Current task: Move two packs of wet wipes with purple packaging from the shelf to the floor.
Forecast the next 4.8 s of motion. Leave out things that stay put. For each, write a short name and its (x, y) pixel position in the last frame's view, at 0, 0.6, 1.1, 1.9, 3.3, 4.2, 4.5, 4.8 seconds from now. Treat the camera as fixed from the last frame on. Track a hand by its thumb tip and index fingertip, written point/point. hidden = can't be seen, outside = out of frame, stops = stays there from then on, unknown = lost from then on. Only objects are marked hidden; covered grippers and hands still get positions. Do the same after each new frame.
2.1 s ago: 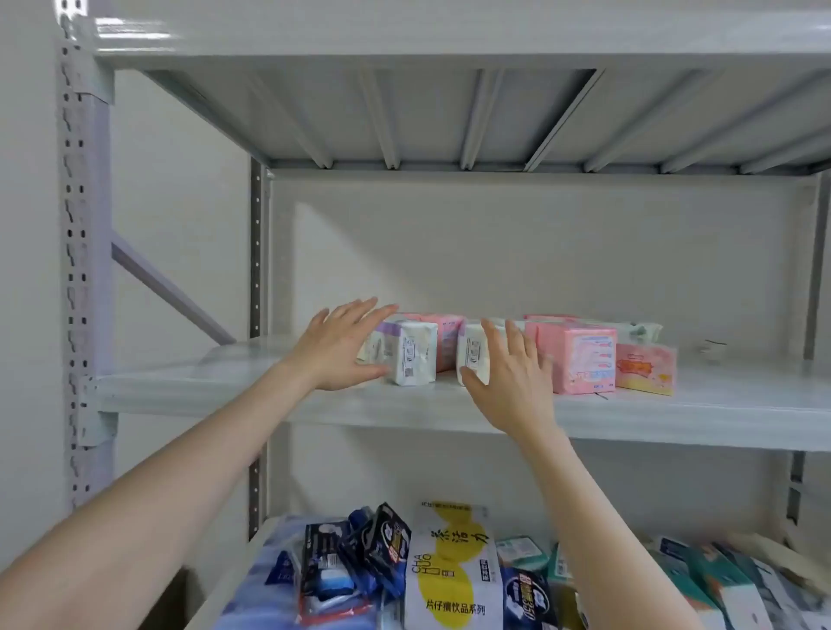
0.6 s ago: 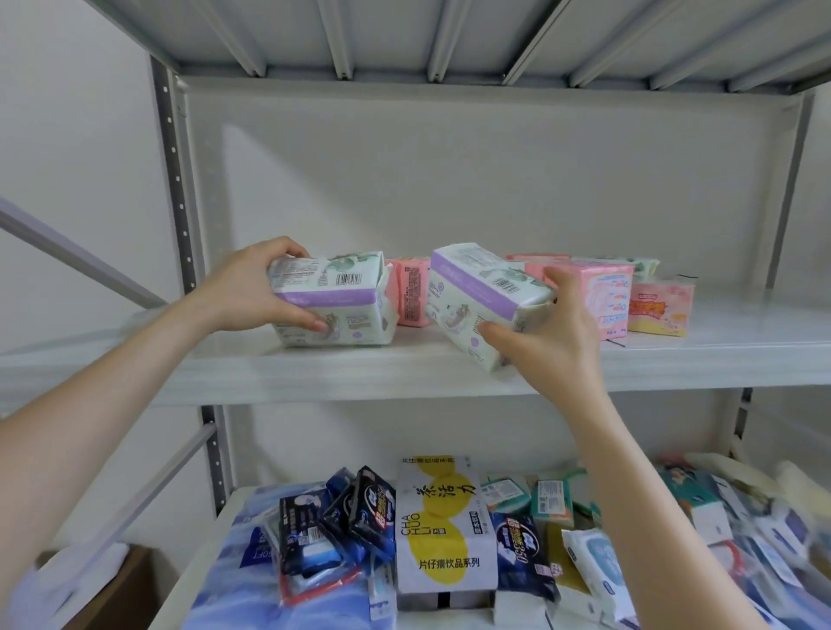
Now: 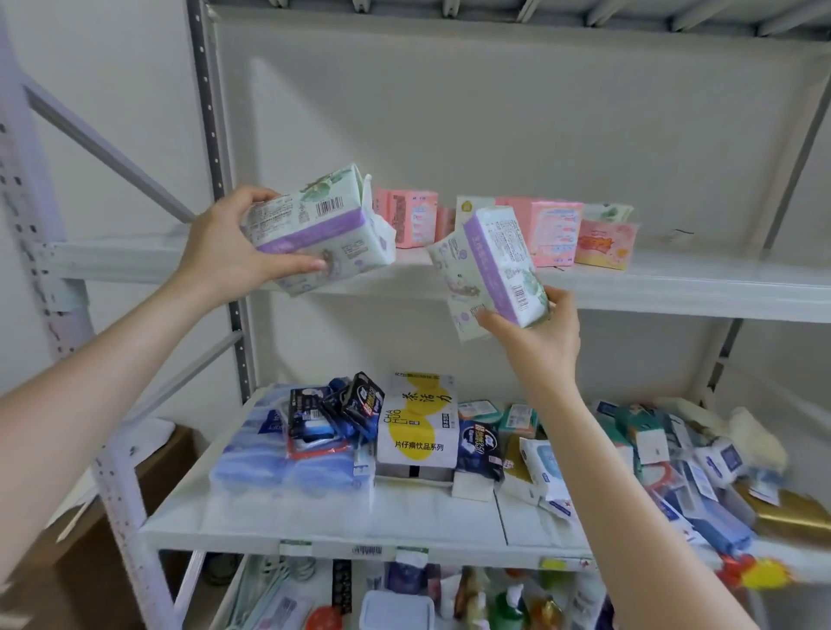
purple-banded wet wipes pack: (321, 231) (347, 534) outside outside outside stops
purple-banded wet wipes pack: (490, 271) (526, 559) outside outside outside outside stops
left hand: (323, 261)/(286, 203) (351, 561)/(317, 482) outside outside outside outside outside outside
right hand: (481, 310)/(529, 288) (530, 620)/(583, 568) outside outside outside outside outside outside

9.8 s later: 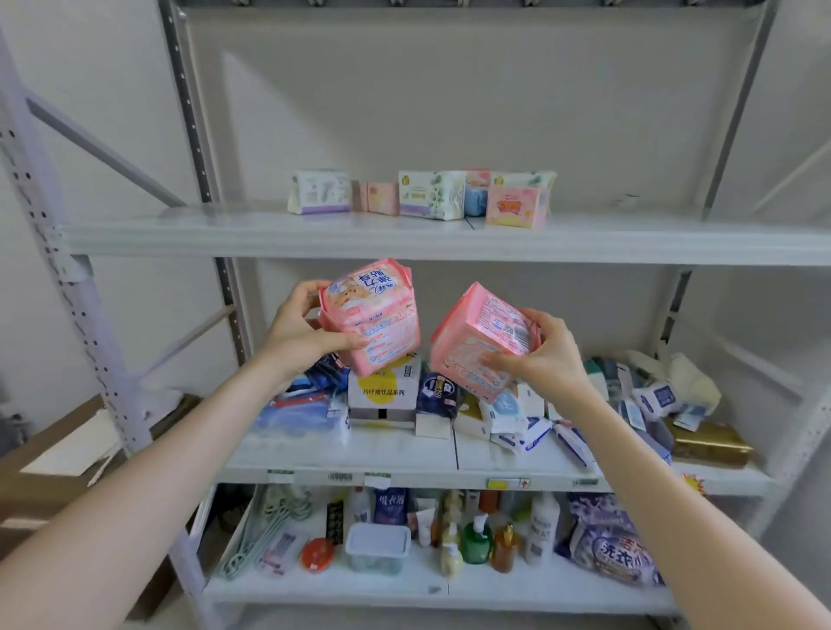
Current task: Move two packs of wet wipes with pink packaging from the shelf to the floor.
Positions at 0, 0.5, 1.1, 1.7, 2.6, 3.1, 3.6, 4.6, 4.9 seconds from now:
pink wet wipes pack: (371, 316) (376, 557) outside outside outside outside stops
pink wet wipes pack: (482, 342) (485, 602) outside outside outside outside outside outside outside
left hand: (365, 344)/(335, 289) (363, 599)/(348, 524) outside outside outside outside outside outside outside
right hand: (481, 361)/(514, 312) outside/(515, 562) outside outside outside outside outside outside outside/(433, 627)

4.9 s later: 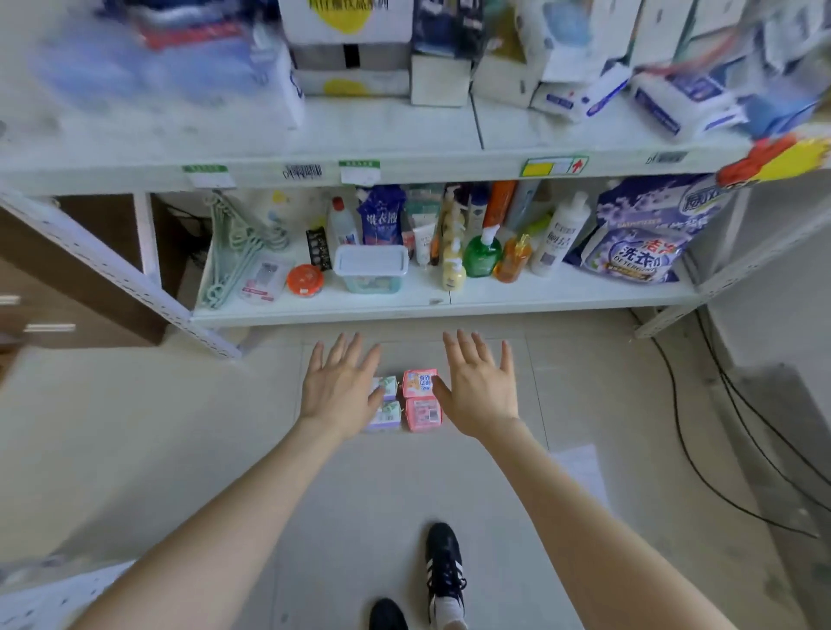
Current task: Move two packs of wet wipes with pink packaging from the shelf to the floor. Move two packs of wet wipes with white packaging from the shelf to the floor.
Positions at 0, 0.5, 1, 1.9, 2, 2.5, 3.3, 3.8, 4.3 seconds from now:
left hand: (383, 380)/(375, 337) (284, 70)/outside unknown
right hand: (434, 370)/(451, 325) (377, 64)/outside unknown

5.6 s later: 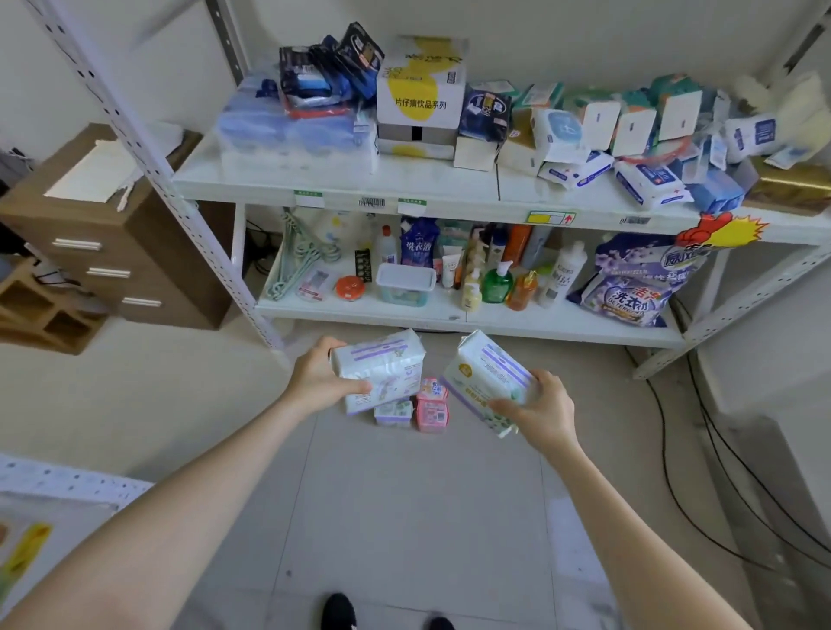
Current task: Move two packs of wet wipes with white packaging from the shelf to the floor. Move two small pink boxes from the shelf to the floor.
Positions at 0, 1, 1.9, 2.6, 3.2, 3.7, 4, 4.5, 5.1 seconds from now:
white wet wipes pack: (379, 370) (371, 431) (376, 446) (381, 435) (383, 434) (373, 427) (373, 427) (373, 427) hidden
white wet wipes pack: (490, 381) (408, 469) (401, 479) (387, 457) (387, 457) (379, 454) (379, 454) (379, 454) hidden
left hand: (370, 389)/(348, 353) (367, 444)/(362, 422) (372, 448)/(371, 444) (381, 431)/(377, 434) (374, 430)/(370, 437) (352, 453)/(351, 433) (346, 442)/(348, 416) (335, 317)/(336, 277) outside
right hand: (492, 402)/(517, 379) (410, 484)/(424, 463) (399, 495)/(420, 468) (387, 468)/(409, 442) (390, 469)/(409, 444) (389, 470)/(402, 446) (383, 447)/(400, 421) (377, 324)/(402, 287) outside

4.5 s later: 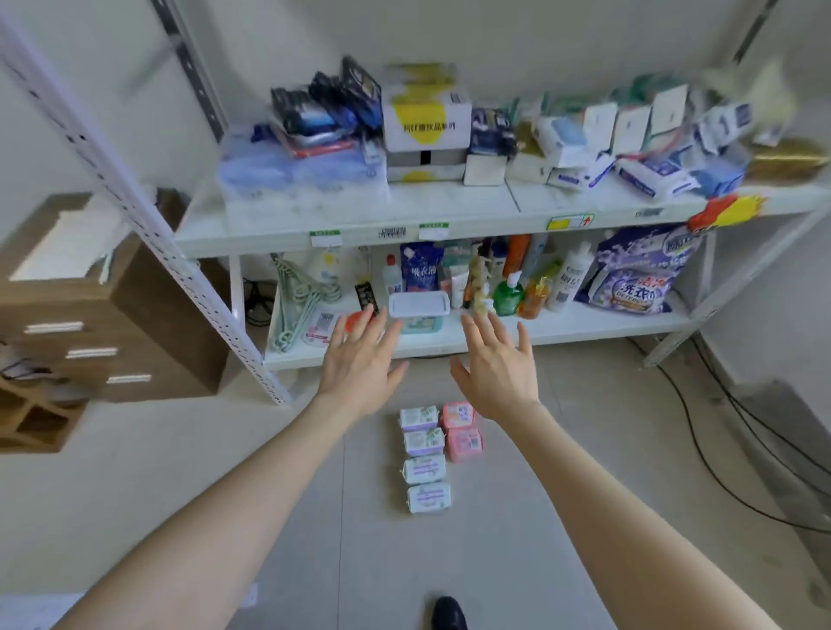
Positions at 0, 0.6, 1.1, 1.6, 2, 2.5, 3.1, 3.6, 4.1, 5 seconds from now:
left hand: (406, 354)/(396, 310) outside outside outside outside outside outside outside outside outside
right hand: (453, 353)/(469, 309) outside outside outside outside outside outside outside outside outside

